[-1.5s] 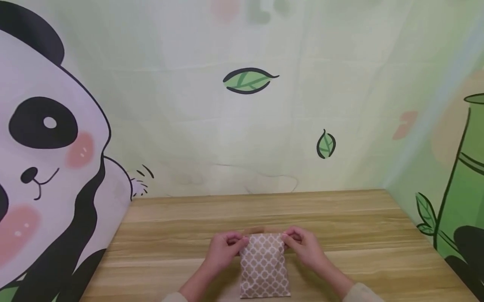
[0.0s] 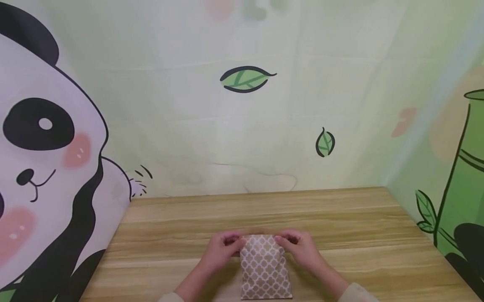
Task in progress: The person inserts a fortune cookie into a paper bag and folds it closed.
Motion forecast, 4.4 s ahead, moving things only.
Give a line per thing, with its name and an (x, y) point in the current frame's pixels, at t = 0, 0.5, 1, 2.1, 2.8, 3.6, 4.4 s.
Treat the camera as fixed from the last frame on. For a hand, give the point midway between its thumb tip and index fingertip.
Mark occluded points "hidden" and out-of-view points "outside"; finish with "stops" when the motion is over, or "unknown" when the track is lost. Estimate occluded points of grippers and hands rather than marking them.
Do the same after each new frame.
left hand: (244, 232) (242, 226) (247, 228) (247, 235) (248, 235) (251, 237) (253, 238)
right hand: (270, 231) (270, 231) (269, 232) (274, 223) (260, 235) (261, 236) (269, 235)

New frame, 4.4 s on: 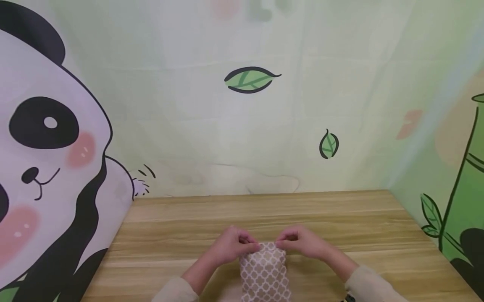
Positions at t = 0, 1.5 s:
left hand: (256, 240) (248, 248)
right hand: (271, 237) (274, 246)

